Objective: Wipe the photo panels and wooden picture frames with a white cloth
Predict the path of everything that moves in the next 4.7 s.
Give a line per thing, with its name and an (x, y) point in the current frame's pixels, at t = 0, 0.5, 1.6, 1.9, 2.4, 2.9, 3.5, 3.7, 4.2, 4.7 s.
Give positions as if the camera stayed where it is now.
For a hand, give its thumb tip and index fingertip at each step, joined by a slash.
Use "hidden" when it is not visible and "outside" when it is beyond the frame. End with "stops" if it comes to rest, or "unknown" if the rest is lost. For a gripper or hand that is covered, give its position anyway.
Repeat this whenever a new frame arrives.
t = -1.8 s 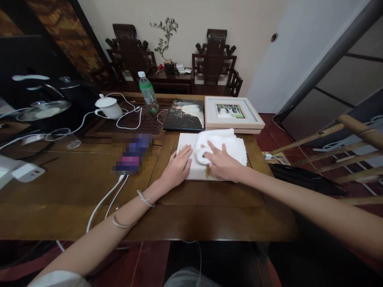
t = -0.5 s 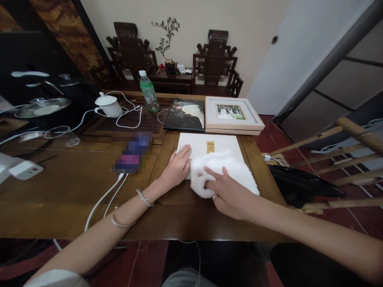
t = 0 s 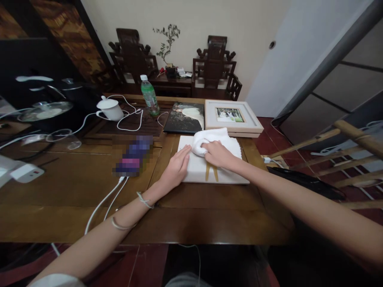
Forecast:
white cloth: (215, 143) (210, 171) (232, 155) (237, 152) (236, 152) (238, 152) (240, 160) (232, 144) (229, 177) (218, 140)
right hand: (208, 153)/(200, 152) (211, 187)/(203, 195) unknown

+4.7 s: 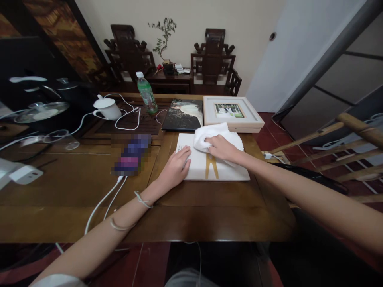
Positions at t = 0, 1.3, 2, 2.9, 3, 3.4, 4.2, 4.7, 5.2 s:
white cloth: (217, 136) (204, 154) (206, 134) (239, 147) (223, 142) (192, 157) (301, 68) (294, 126) (250, 175)
white photo panel with couple portrait: (211, 158) (212, 156) (211, 158) (212, 153) (212, 157) (220, 159) (249, 136) (211, 181) (172, 154)
left hand: (189, 161)/(194, 152) (184, 153)/(189, 139) (190, 161)/(194, 153) (166, 139)/(171, 139) (164, 138)/(177, 140) (163, 139)/(181, 138) (198, 161)/(203, 161) (167, 182)/(174, 172) (147, 172)/(145, 159)
right hand: (212, 149)/(206, 152) (202, 172)/(192, 176) (198, 142)/(193, 143) (237, 159)/(228, 158) (218, 156)/(207, 148) (179, 201)/(176, 183) (284, 98)/(297, 76) (307, 109)/(306, 105) (234, 154)/(230, 154)

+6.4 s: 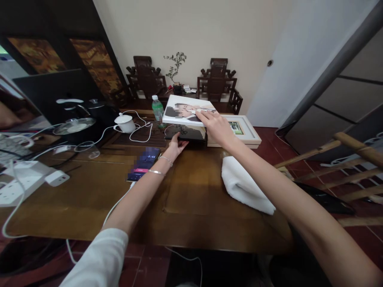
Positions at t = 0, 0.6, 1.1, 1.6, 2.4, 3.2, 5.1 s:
white photo panel with couple portrait: (189, 111) (184, 117) (179, 128) (183, 133) (187, 135) (187, 132) (191, 133)
dark wedding photo panel: (186, 132) (174, 164) (181, 195) (183, 195) (183, 192) (183, 192) (202, 197)
left hand: (181, 134)/(181, 135) (165, 177)/(164, 170) (168, 225)/(159, 207) (173, 225)/(161, 210) (174, 224)/(161, 208) (173, 223)/(163, 208) (174, 207)/(175, 196)
right hand: (209, 123)/(196, 112) (205, 127)/(192, 117) (193, 136)/(183, 128) (192, 140)/(185, 134) (192, 150)/(188, 139) (191, 146)/(190, 136) unknown

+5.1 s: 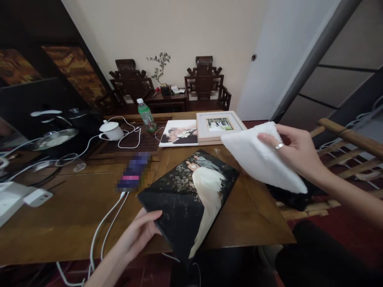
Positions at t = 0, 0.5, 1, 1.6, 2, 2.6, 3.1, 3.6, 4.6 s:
white cloth: hidden (270, 158) (267, 149) (240, 163) (232, 168) (226, 151) (230, 159) (226, 151) (227, 158)
dark wedding photo panel: (191, 198) (207, 175) (209, 170) (207, 170) stops
left hand: (165, 213)/(166, 200) (181, 172)/(180, 168) (183, 166)/(171, 158) (184, 165)/(173, 156) (189, 170)/(187, 159) (189, 168)/(187, 158) (187, 166)/(185, 157) (187, 167)/(185, 157) (184, 166)/(185, 155)

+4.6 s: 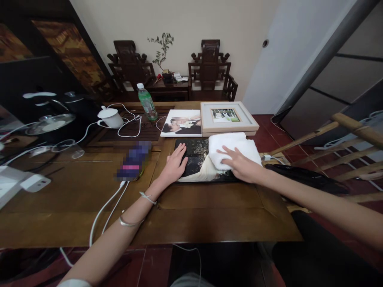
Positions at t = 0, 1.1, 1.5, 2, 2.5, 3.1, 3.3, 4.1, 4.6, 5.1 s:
white cloth: (233, 151) (221, 159) (215, 160) (209, 147) (218, 173) (201, 159) (209, 171) (185, 138) (238, 142) (241, 174)
left hand: (187, 157)/(189, 146) (184, 157)/(188, 146) (183, 157)/(188, 147) (183, 157)/(188, 146) (183, 157)/(188, 147) (177, 149)/(182, 141) (184, 153)/(188, 145) (186, 158)/(190, 151) stops
right hand: (239, 169)/(221, 166) (224, 178)/(205, 176) (218, 177)/(200, 175) (208, 160)/(194, 157) (223, 193)/(204, 190) (200, 177)/(185, 179) (216, 189)/(198, 193) (187, 139)/(180, 140) (244, 143)/(240, 145) (262, 187)/(248, 190)

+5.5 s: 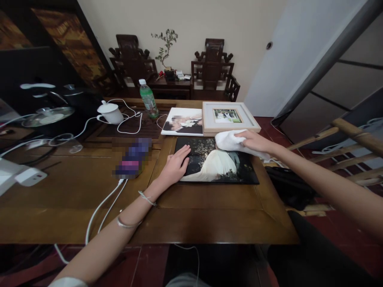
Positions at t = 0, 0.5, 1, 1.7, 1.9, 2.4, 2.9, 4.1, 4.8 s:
white cloth: (236, 142) (248, 174) (235, 147) (246, 181) (235, 158) (227, 159) (221, 156) (207, 144) (222, 150)
left hand: (189, 158)/(193, 150) (188, 158)/(193, 150) (189, 158)/(193, 150) (189, 158)/(193, 150) (189, 159)/(193, 150) (189, 158)/(193, 149) (188, 158)/(193, 150) (184, 152)/(187, 142) (187, 157)/(191, 150)
right hand: (244, 144)/(237, 146) (266, 193)/(249, 190) (243, 155)/(233, 156) (262, 209)/(234, 200) (243, 174)/(225, 172) (234, 180)/(214, 177) (225, 172)/(206, 170) (206, 159)/(191, 157) (226, 161)/(213, 162)

